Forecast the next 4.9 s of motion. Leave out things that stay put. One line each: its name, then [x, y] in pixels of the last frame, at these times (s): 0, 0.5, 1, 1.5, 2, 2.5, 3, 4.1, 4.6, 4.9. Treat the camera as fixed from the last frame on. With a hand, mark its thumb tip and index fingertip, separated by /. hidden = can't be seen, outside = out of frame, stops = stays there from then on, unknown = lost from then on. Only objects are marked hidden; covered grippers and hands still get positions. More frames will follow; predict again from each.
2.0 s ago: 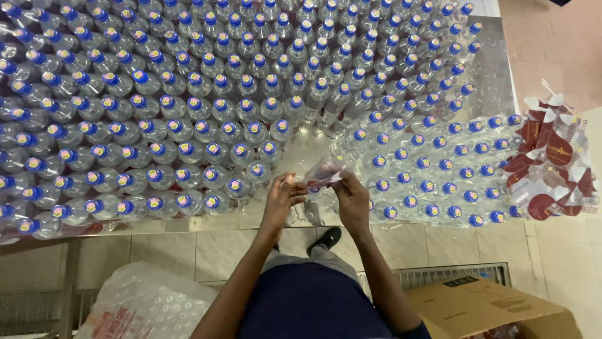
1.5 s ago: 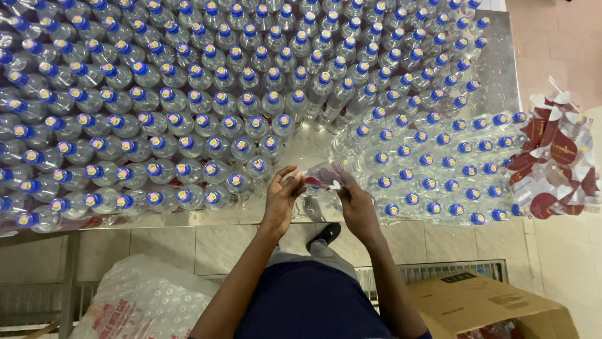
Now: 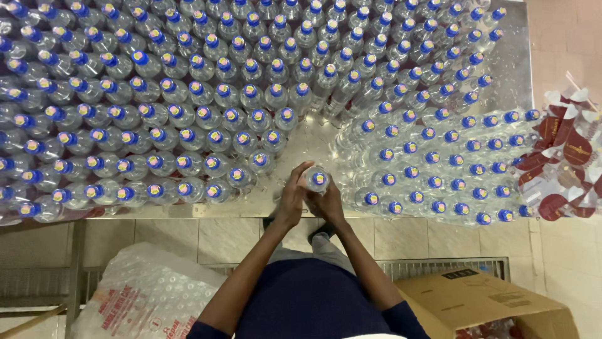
clear water bottle with blue cap: [318, 183] [314, 185] [248, 208] [246, 207] stops
clear water bottle with blue cap: [365, 198] [365, 198] [365, 198] [365, 198] [365, 198] [365, 198] [352, 195] [334, 189] stops
red and clear label sleeve: hidden hidden hidden hidden [575, 160] [366, 180] [313, 183] [335, 188] [337, 210] [337, 219]
left hand: [300, 184]/[310, 162] [321, 193]/[314, 168] [261, 222]/[232, 206] [281, 222]/[273, 227] [370, 200]/[367, 196] [374, 182]/[361, 159] [316, 180]/[301, 164] [299, 174]/[314, 172] [305, 179]/[303, 171] [310, 196]/[316, 193]
right hand: [305, 191]/[316, 173] [305, 193]/[309, 181] [254, 217]/[255, 193] [465, 174]/[472, 164] [577, 154]/[583, 140] [375, 216]/[365, 198] [354, 202]/[356, 189] [347, 188]/[352, 179] [355, 200]/[352, 198] [353, 209]/[352, 209]

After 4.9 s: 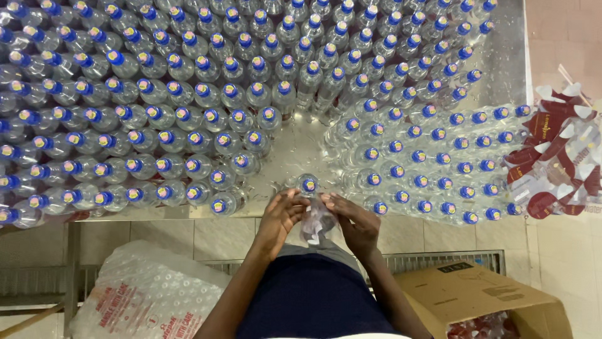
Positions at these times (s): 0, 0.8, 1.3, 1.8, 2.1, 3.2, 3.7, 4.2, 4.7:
clear water bottle with blue cap: [309, 186] [309, 186] [309, 186] [310, 190] [309, 190] [245, 192] stops
red and clear label sleeve: [316, 218] [316, 200] [313, 199] [311, 194] hidden hidden hidden hidden hidden
red and clear label sleeve: hidden hidden hidden hidden hidden hidden hidden [576, 166] [317, 168]
left hand: [290, 195]/[297, 192] [297, 173]/[301, 165] [291, 204]/[299, 180] [302, 205]/[297, 171] [321, 203]/[305, 168] [240, 218]/[222, 225] [325, 204]/[314, 203] [365, 195]/[363, 190] [314, 162]/[307, 153]
right hand: [330, 209]/[328, 209] [332, 197]/[326, 193] [324, 201]/[318, 177] [307, 197]/[314, 172] [301, 202]/[309, 174] [263, 214]/[266, 184] [540, 166]/[574, 149] [562, 161]/[565, 153] [351, 161]/[351, 149]

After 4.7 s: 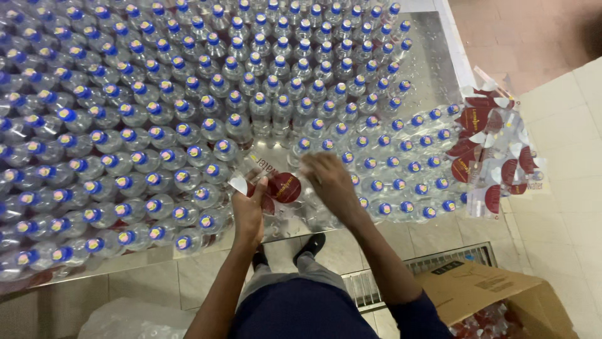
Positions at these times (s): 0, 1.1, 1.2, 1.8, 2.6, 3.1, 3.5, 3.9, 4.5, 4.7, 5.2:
clear water bottle with blue cap: [301, 151] [301, 151] [301, 151] [301, 151] [285, 199] [287, 200] [281, 199] [239, 205] [230, 207] stops
red and clear label sleeve: [270, 184] [267, 193] [268, 196] [284, 198] [281, 199] hidden hidden hidden hidden hidden hidden
red and clear label sleeve: hidden hidden hidden hidden hidden hidden hidden hidden hidden [492, 193] [506, 167]
left hand: [265, 178]/[260, 171] [262, 195]/[250, 174] [229, 195]/[243, 175] [262, 185]/[267, 178] [265, 212]/[266, 183] [291, 201]/[283, 178] [285, 199]/[278, 180] [247, 227]/[241, 213] [293, 219]/[296, 213] [316, 207]/[320, 202] [379, 203]/[381, 194]
right hand: [302, 173]/[300, 161] [277, 193]/[281, 181] [285, 192]/[290, 181] [301, 198]/[294, 190] [266, 205]/[293, 173] [273, 209]/[283, 195] [267, 207]/[278, 197] [237, 214]/[243, 197] [473, 166]/[478, 152] [494, 176]/[508, 174] [484, 185]/[492, 176]

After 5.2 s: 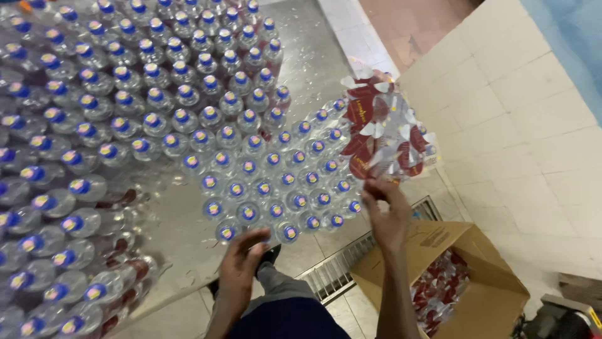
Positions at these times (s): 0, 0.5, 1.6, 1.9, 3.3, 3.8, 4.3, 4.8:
clear water bottle with blue cap: [227, 233] [227, 233] [227, 233] [227, 233] [200, 251] [207, 244] [210, 240] [162, 165]
red and clear label sleeve: [378, 169] [153, 274] [105, 293] [139, 288] [167, 274] hidden hidden hidden
left hand: [258, 246]/[262, 232] [146, 263]/[139, 258] [121, 293]/[97, 281] [95, 291]/[108, 277] [146, 309]/[135, 274] [170, 278]/[152, 255] [175, 276]/[153, 253] [157, 303]/[125, 283]
right hand: [363, 192]/[368, 182] [218, 268]/[219, 259] [119, 301]/[120, 279] [156, 282]/[141, 277] [151, 288]/[170, 251] [175, 273]/[185, 253] [163, 271]/[175, 250] [120, 211]/[142, 197]

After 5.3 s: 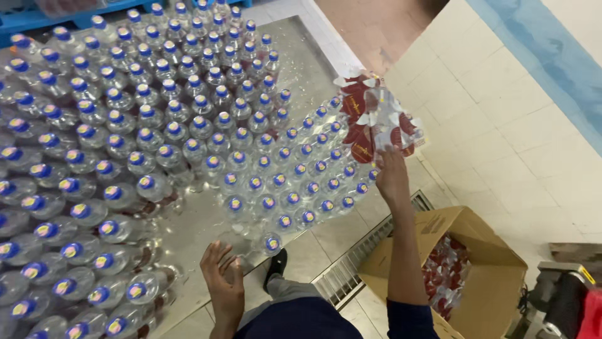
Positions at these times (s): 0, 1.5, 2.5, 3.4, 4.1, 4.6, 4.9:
clear water bottle with blue cap: [235, 206] [235, 206] [235, 206] [235, 206] [235, 206] [217, 247] [220, 246]
red and clear label sleeve: hidden [180, 260] [160, 279] [215, 269] [203, 254] [207, 255] hidden
left hand: [235, 262]/[217, 242] [181, 264]/[175, 254] [173, 269]/[157, 273] [188, 267]/[201, 257] [176, 267]/[176, 247] [195, 282]/[185, 250] [216, 264]/[190, 239]
right hand: [388, 171]/[377, 151] [265, 236]/[265, 225] [181, 284]/[185, 253] [226, 260]/[220, 255] [224, 246]/[217, 239] [192, 267]/[215, 221] [200, 263]/[215, 228]

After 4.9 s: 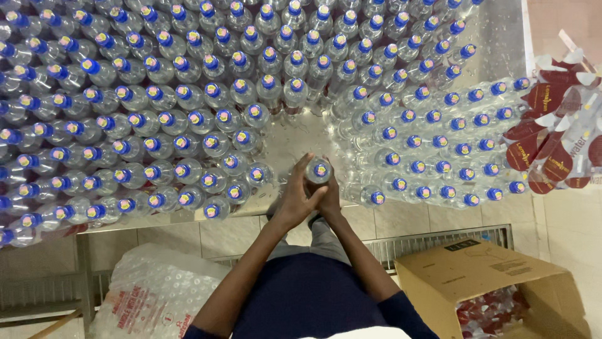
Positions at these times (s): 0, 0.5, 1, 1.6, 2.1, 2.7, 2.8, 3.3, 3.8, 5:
clear water bottle with blue cap: [319, 173] [319, 172] [295, 133] [285, 109] stops
clear water bottle with blue cap: [371, 196] [371, 196] [371, 196] [371, 196] [371, 196] [371, 196] [371, 196] [371, 198] [323, 177] [324, 180]
red and clear label sleeve: hidden hidden hidden hidden [557, 152] [535, 143] [459, 155] [310, 187] [298, 169] [324, 179]
left hand: [326, 188]/[314, 155] [327, 180]/[318, 154] [305, 177]/[281, 150] [347, 201]/[340, 176] [392, 189]/[392, 173] [381, 192]/[388, 186] [379, 193]/[382, 176] [316, 188]/[304, 173] [310, 171]/[294, 164] [302, 178]/[304, 163]
right hand: [302, 180]/[325, 156] [304, 179]/[317, 168] [282, 145]/[294, 133] [529, 156]/[541, 139] [548, 163]/[547, 159] [520, 161]/[525, 149] [455, 169]/[445, 159] [362, 199]/[378, 190] [322, 188]/[324, 167] [342, 182]/[336, 173]

